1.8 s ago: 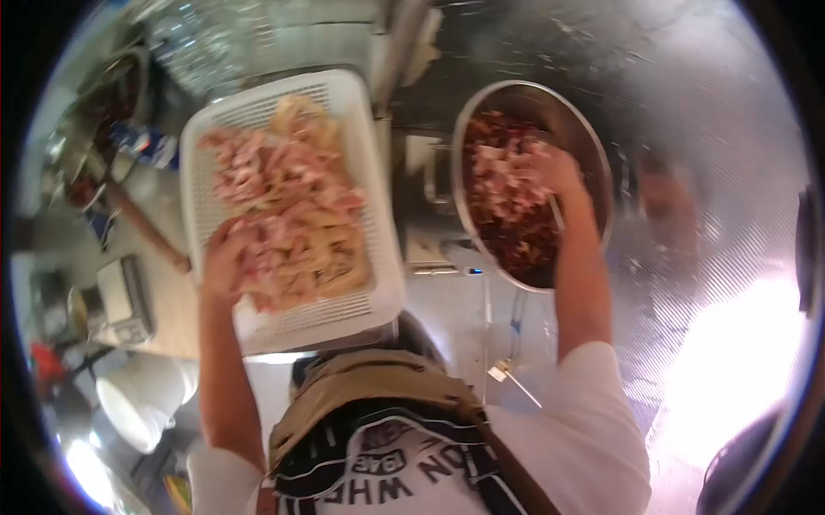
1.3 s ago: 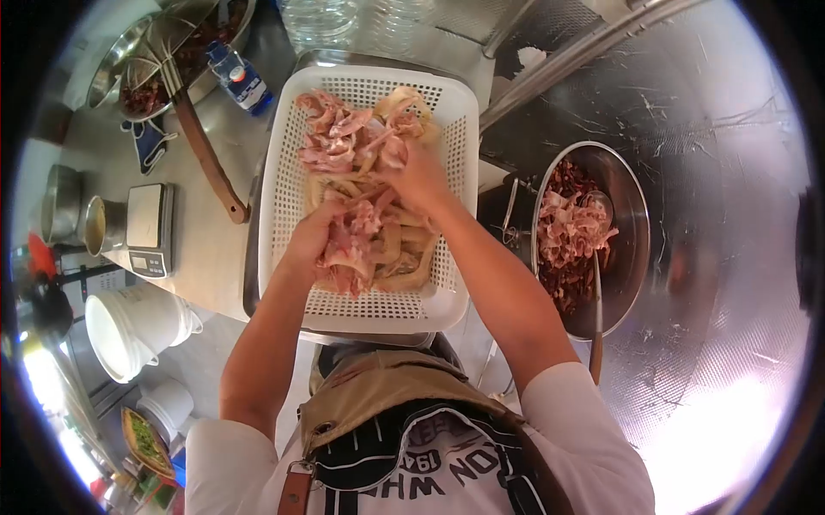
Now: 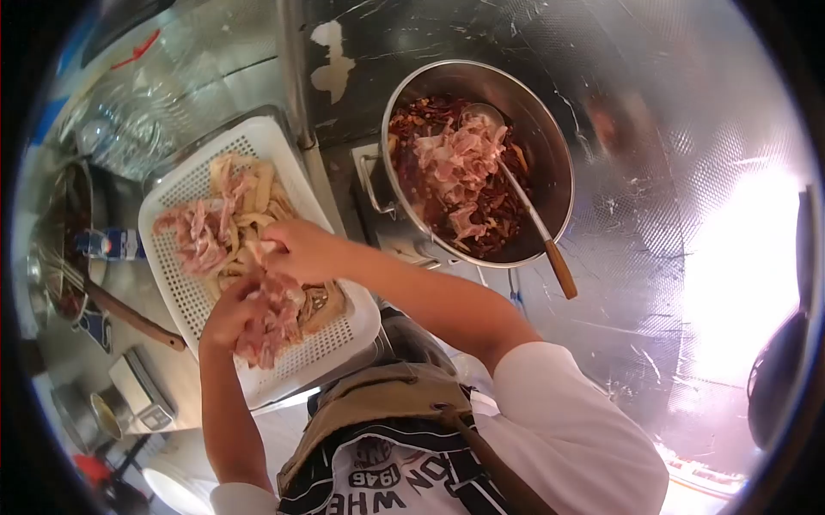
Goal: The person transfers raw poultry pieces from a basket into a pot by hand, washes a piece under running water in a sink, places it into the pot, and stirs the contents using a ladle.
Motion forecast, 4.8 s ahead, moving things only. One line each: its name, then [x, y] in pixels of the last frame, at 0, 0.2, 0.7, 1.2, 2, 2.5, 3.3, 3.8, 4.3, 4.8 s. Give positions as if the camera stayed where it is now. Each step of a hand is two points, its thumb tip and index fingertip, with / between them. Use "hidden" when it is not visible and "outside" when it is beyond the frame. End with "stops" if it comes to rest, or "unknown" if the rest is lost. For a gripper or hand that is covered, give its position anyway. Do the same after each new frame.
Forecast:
handful of raw pink poultry pieces: [271, 315] [324, 283] [479, 209] hidden hidden hidden hidden hidden hidden hidden
handful of raw pink poultry pieces: [202, 234] [202, 234] [202, 234] [212, 219] [208, 286] [459, 164] hidden hidden hidden hidden
small bunch of raw pink poultry: hidden hidden hidden hidden [181, 235] [181, 235] [180, 220] [410, 183] hidden hidden
left hand: [264, 305]/[270, 283] [326, 272]/[323, 239] [493, 189]/[474, 169] [217, 240]/[193, 216] [190, 272]/[196, 252] [454, 163]/[465, 153] [179, 233]/[168, 226] [428, 211]/[392, 180] [322, 417]/[318, 416] [368, 421]/[366, 419]
right hand: [264, 262]/[264, 247] [365, 232]/[356, 216] [486, 182]/[483, 183] [236, 204]/[220, 193] [227, 238]/[228, 230] [466, 156]/[449, 150] [330, 293]/[330, 270] [384, 317]/[383, 311] [393, 311]/[393, 316] [410, 338]/[411, 339]

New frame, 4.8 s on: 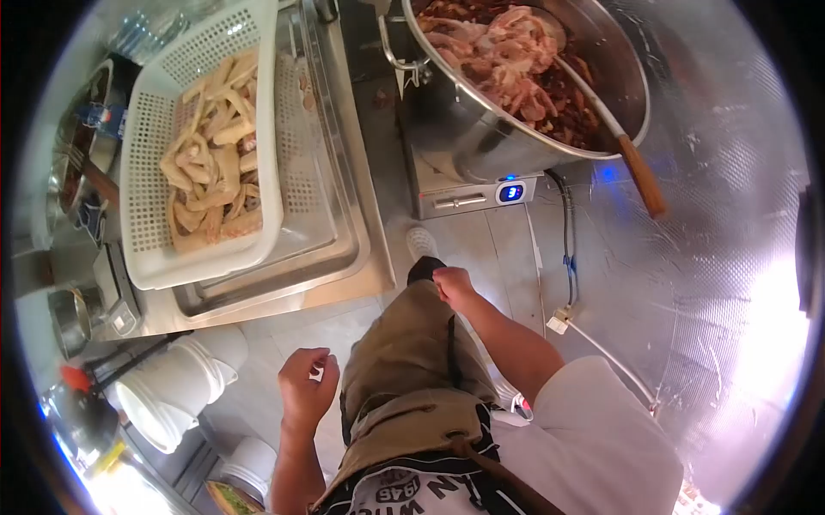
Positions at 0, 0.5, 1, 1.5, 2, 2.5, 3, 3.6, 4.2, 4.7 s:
steel ladle with wooden handle: [593, 100] [593, 100] [582, 95] [608, 101] [672, 100] [590, 131] [603, 116] [619, 155] [626, 148] [558, 263]
left hand: [332, 361]/[329, 356] [322, 353]/[322, 353] [314, 257]/[312, 264] [306, 253]/[304, 261] [276, 278]/[273, 279] [276, 296]/[273, 290] [263, 317]/[261, 311] [301, 299]/[297, 291] [306, 279]/[301, 275] [301, 319]/[298, 313]
right hand: [433, 275]/[433, 277] [470, 293]/[480, 271] [660, 162]/[621, 155] [642, 209]/[643, 200] [673, 288]/[686, 266] [637, 250]/[629, 264] [635, 252]/[635, 263] [641, 278]/[637, 283] [639, 290]/[637, 283] [620, 463]/[614, 452]

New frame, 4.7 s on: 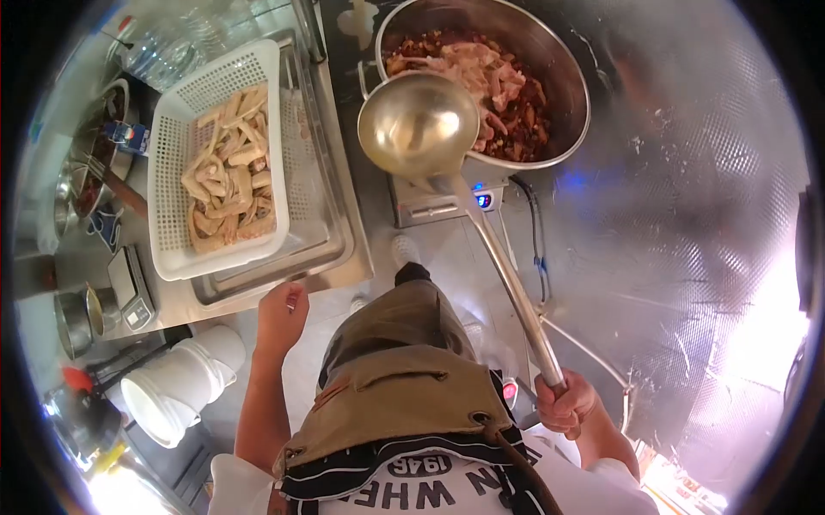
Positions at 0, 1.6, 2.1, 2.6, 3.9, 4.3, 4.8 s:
steel ladle with wooden handle: [496, 251] hidden hidden hidden [548, 239] [516, 116] [511, 121]

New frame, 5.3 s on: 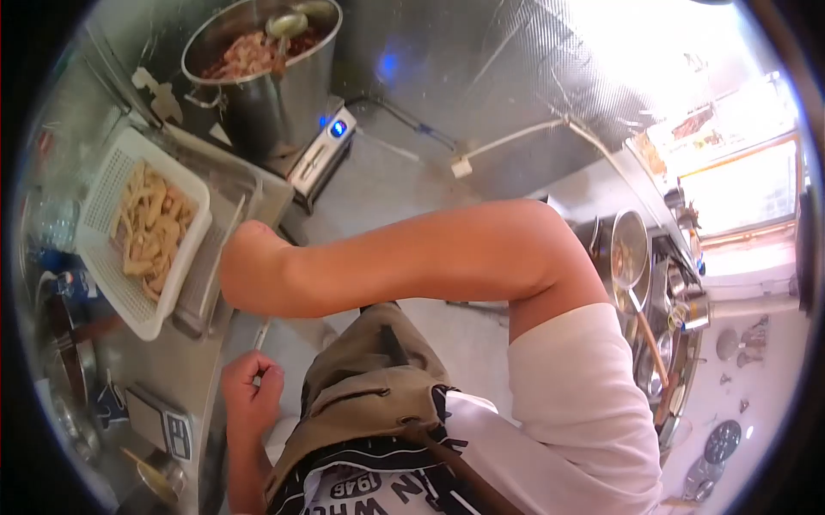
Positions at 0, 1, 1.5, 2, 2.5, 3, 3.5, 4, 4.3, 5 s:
single raw pink poultry piece: hidden hidden hidden [280, 229] [280, 227] [301, 247] [331, 274] [376, 310] [477, 357] [606, 457]
left hand: [273, 367]/[273, 377] [427, 312]/[423, 312] [294, 280]/[282, 277] [293, 247]/[287, 248] [302, 256]/[297, 257] [306, 258]/[302, 260] [321, 261]/[316, 261] [385, 310]/[380, 307] [480, 365]/[473, 357] [606, 456]/[605, 458]
right hand: [278, 287]/[274, 287] [347, 336]/[347, 337] [353, 304]/[353, 306] [366, 318]/[366, 317] [368, 318]/[369, 316] [392, 307]/[393, 304] [404, 306]/[407, 303] [470, 377]/[473, 375] [522, 437]/[522, 435] [581, 477]/[577, 477]

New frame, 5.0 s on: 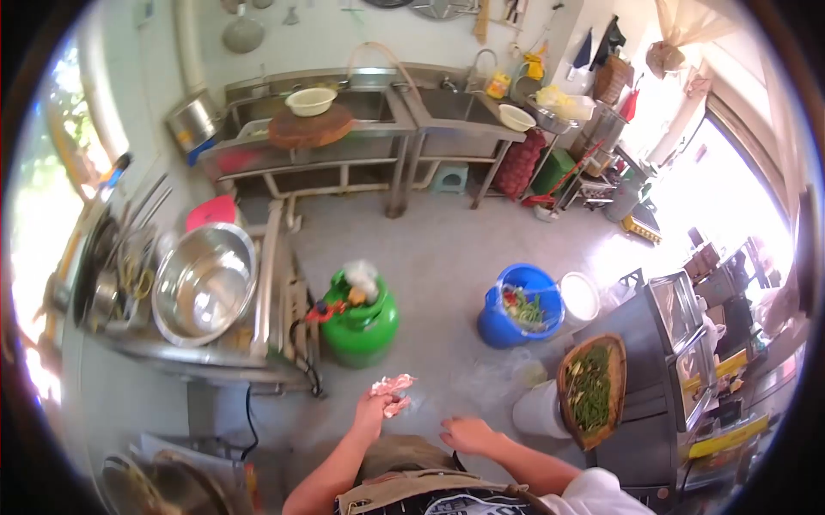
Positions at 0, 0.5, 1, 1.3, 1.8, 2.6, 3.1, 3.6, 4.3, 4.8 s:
single raw pink poultry piece: [392, 391] [417, 212] [423, 126] [421, 103] [440, 96] [439, 104] [438, 105] [436, 105] [444, 114] [435, 114]
left hand: [391, 402]/[395, 392] [418, 216]/[421, 214] [422, 125]/[423, 126] [422, 101]/[420, 103] [441, 94]/[436, 97] [439, 104]/[434, 106] [438, 104]/[433, 108] [438, 104]/[436, 107] [444, 107]/[441, 111] [437, 111]/[436, 114]
right hand: [443, 437]/[447, 429] [495, 235]/[498, 239] [470, 114]/[472, 116] [461, 93]/[464, 96] [448, 76]/[455, 75] [436, 124]/[435, 127] [427, 125]/[424, 127] [422, 123]/[420, 125] [442, 116]/[440, 117] [439, 109]/[438, 111]

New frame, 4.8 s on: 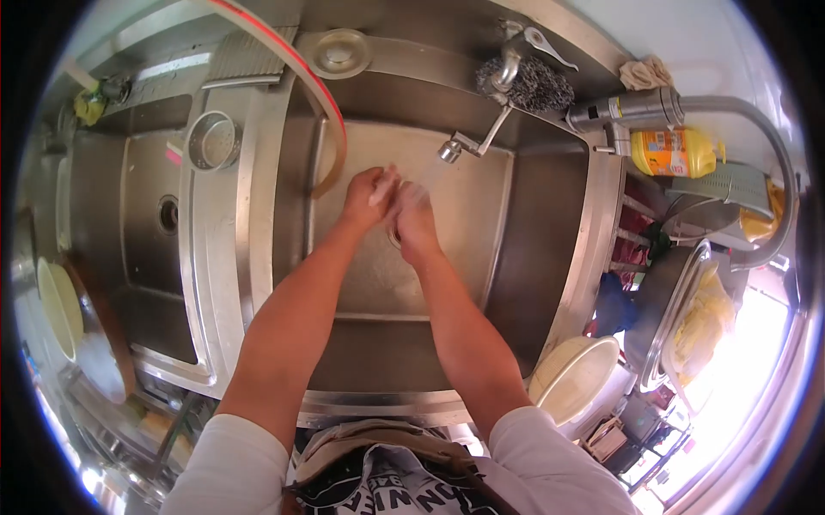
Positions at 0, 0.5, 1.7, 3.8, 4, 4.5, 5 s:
single raw pink poultry piece: [383, 189] [378, 192] [396, 190] [369, 322] [308, 419] [257, 498] outside
left hand: [395, 181]/[394, 177] [395, 183]/[406, 182] [399, 167]/[402, 182] [362, 315]/[373, 304] [440, 436]/[435, 416] unknown
right hand: [406, 182]/[396, 193] [398, 197]/[401, 196] [409, 165]/[400, 168] [386, 295]/[390, 281] [413, 292]/[398, 288] unknown

